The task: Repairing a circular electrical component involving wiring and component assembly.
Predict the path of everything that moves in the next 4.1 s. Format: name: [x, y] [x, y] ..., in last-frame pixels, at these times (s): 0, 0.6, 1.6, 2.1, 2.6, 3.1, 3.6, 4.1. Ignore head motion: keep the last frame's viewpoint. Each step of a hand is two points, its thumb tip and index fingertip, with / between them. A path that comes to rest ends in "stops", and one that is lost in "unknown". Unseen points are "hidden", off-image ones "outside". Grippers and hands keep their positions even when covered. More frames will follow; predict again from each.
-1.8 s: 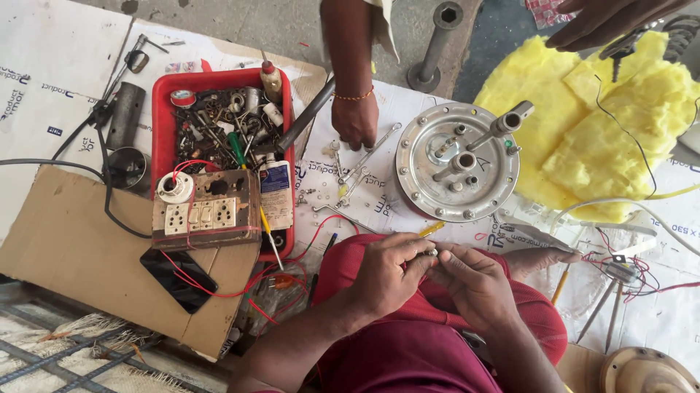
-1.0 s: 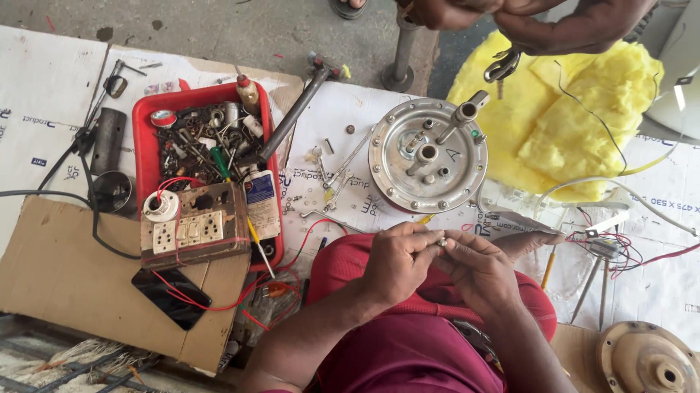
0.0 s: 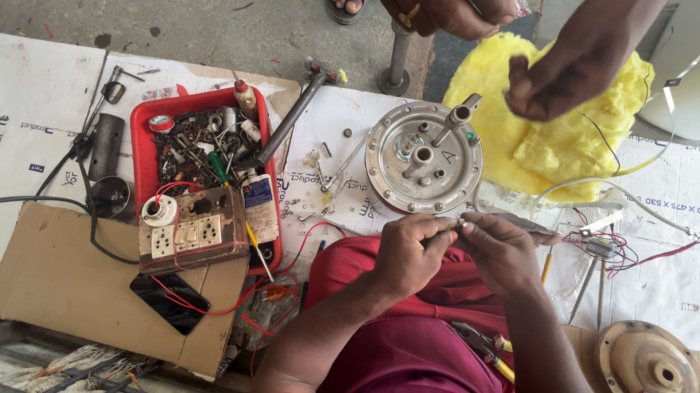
left hand: [454, 232]/[457, 221] [450, 216]/[450, 199] [441, 215]/[447, 202] [277, 204]/[273, 198] [312, 236]/[308, 235] [313, 227]/[307, 228] [308, 222]/[306, 222] [338, 231]/[340, 220]
right hand: [476, 228]/[468, 217] [473, 202]/[462, 194] [480, 181]/[477, 186] [494, 179]/[479, 185] [497, 218]/[481, 228] [481, 237]/[472, 236] [457, 239]/[447, 236] [357, 219]/[345, 225]

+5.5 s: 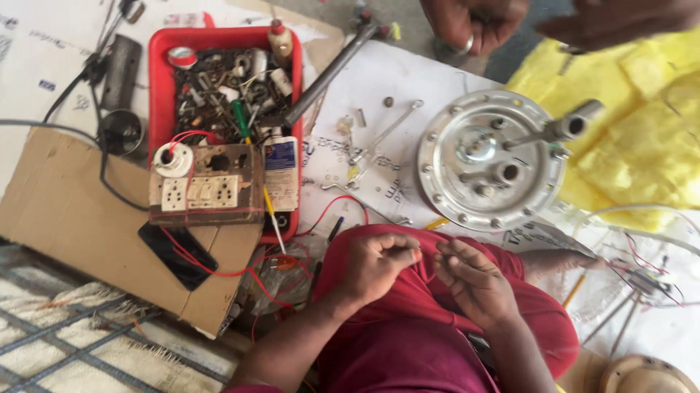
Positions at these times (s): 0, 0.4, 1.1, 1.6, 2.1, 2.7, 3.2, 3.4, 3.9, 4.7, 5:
steel heater tank with round flange and pipes: [491, 160] [491, 160] [491, 160] [491, 160] [484, 142] [485, 140] [487, 141] [488, 142] [489, 143] [492, 140] [497, 140]
small steel nut: hidden [464, 271] [489, 270] [547, 221] [532, 193] [530, 192] [530, 192] [534, 194] [527, 199] [521, 196] [536, 192]
left hand: [416, 253]/[417, 246] [464, 280]/[465, 271] [486, 277]/[487, 263] [512, 230]/[508, 222] [489, 187]/[506, 181] [488, 186]/[504, 177] [489, 186]/[502, 179] [490, 187]/[504, 180] [492, 188]/[508, 184] [495, 185]/[508, 178] [499, 185]/[513, 179]
right hand: [456, 261]/[451, 246] [482, 274]/[475, 264] [497, 276]/[492, 262] [564, 225]/[555, 217] [545, 198]/[541, 186] [554, 200]/[547, 179] [568, 203]/[564, 185] [554, 203]/[551, 181] [536, 201]/[539, 188] [534, 196]/[577, 178] [567, 211]/[588, 195]

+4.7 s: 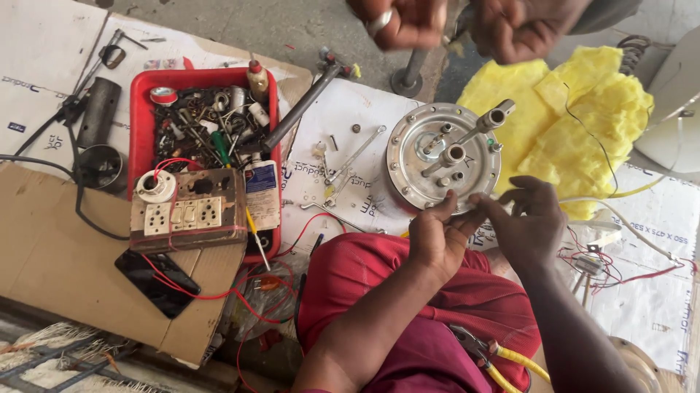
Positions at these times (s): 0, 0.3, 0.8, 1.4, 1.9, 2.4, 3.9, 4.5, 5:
steel heater tank with round flange and pipes: [443, 158] [446, 158] [446, 159] [445, 158] [445, 161] [446, 162] [446, 162] [439, 157] [427, 128]
left hand: [449, 193]/[459, 187] [452, 193]/[463, 188] [453, 195]/[467, 189] [453, 193]/[461, 187] [453, 197]/[463, 191] [454, 198]/[463, 190] [457, 199]/[466, 191] [445, 205]/[443, 203] [438, 159]/[415, 148]
right hand: [481, 199]/[512, 181] [508, 209]/[523, 195] [514, 205]/[511, 186] [480, 203]/[498, 197] [485, 210]/[490, 191] [480, 203]/[492, 195] [482, 206]/[486, 198] [480, 198]/[478, 189] [475, 154]/[474, 147]

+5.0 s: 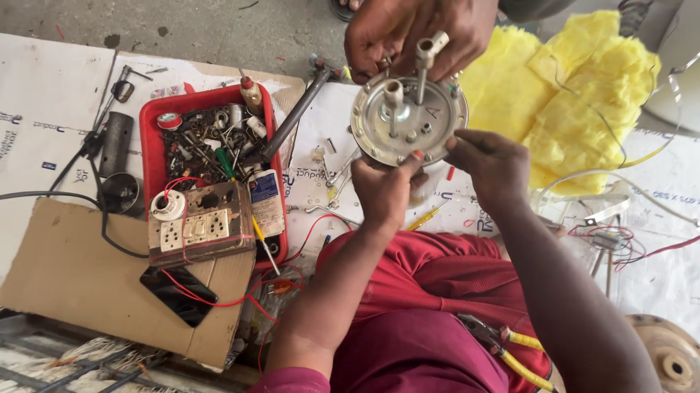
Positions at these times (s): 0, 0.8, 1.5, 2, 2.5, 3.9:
steel heater tank with round flange and pipes: [409, 122] [394, 86] [397, 90] [436, 124] [447, 140] [442, 150]
left hand: [417, 152]/[397, 143] [378, 101]/[371, 95] [377, 106]/[373, 97] [438, 161]/[416, 141] [447, 183]/[421, 158] [335, 192]/[337, 200]
right hand: [454, 142]/[456, 135] [445, 111]/[441, 74] [451, 115]/[446, 81] [474, 164]/[473, 145] [478, 177]/[481, 171] [482, 236]/[475, 227]

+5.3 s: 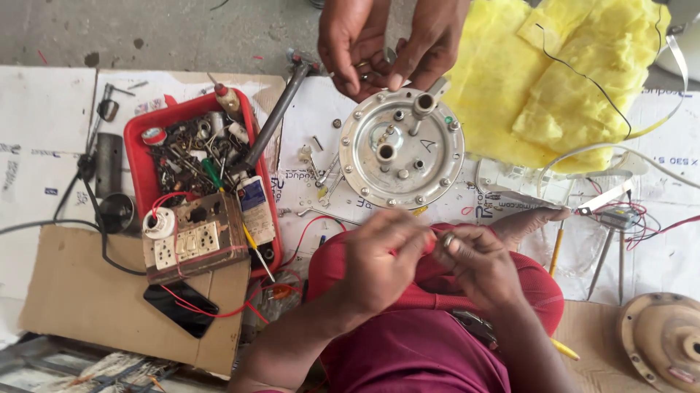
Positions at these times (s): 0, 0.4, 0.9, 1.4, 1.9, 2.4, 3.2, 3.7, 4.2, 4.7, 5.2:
steel heater tank with round flange and pipes: [401, 148] [401, 148] [384, 140] [391, 153] [386, 151] [403, 153] [401, 151] [406, 155] [390, 162] [414, 156] [400, 157]
small steel bolt: [446, 239] hidden hidden hidden hidden hidden hidden hidden hidden [464, 163] [452, 168]
left hand: [430, 237]/[428, 221] [447, 104]/[421, 46] [423, 119]/[417, 72] [423, 118]/[432, 72] [434, 118]/[435, 82] [447, 122]/[444, 77] [448, 122]/[446, 82] [460, 130]/[454, 85] [258, 214]/[253, 206] [308, 236]/[297, 234] [308, 227]/[307, 225]
right hand: [457, 242]/[454, 233] [460, 154]/[453, 147] [451, 148]/[436, 142] [468, 141]/[447, 155] [436, 141]/[428, 157] [451, 149]/[448, 158] [448, 137]/[444, 161] [452, 141]/[450, 161] [454, 149]/[449, 160] [458, 144]/[438, 145] [430, 142]/[417, 136]

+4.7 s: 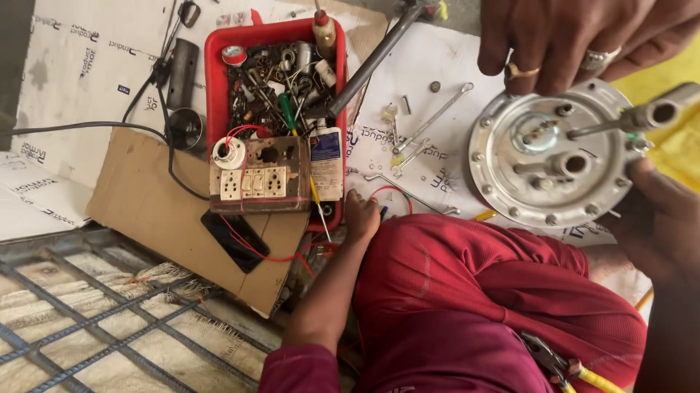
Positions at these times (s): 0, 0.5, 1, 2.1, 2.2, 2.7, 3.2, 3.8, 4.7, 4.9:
steel heater tank with round flange and pipes: [556, 155] [542, 151] [537, 145] [529, 155] [530, 159] [553, 169] [553, 169] [553, 169] [553, 169] [546, 157]
small steel bolt: [621, 182] [616, 190] [612, 186] [604, 194] [609, 206] [609, 206] [609, 206] [609, 206] hidden hidden
left hand: [372, 198]/[361, 193] [374, 188]/[373, 186] [379, 178]/[368, 171] [372, 176]/[365, 179] [372, 178]/[365, 179] [388, 175]/[383, 175] [491, 286]/[490, 281] [582, 282]/[598, 279] [591, 220]/[599, 217] [587, 198]/[597, 184]
right hand: [641, 163]/[601, 153] [623, 158]/[582, 136] [616, 151]/[581, 128] [615, 166]/[585, 144] [621, 181]/[585, 157] [564, 258]/[548, 257] [504, 281]/[488, 276] [611, 292]/[606, 271] [634, 201]/[629, 187] [631, 190]/[628, 177]

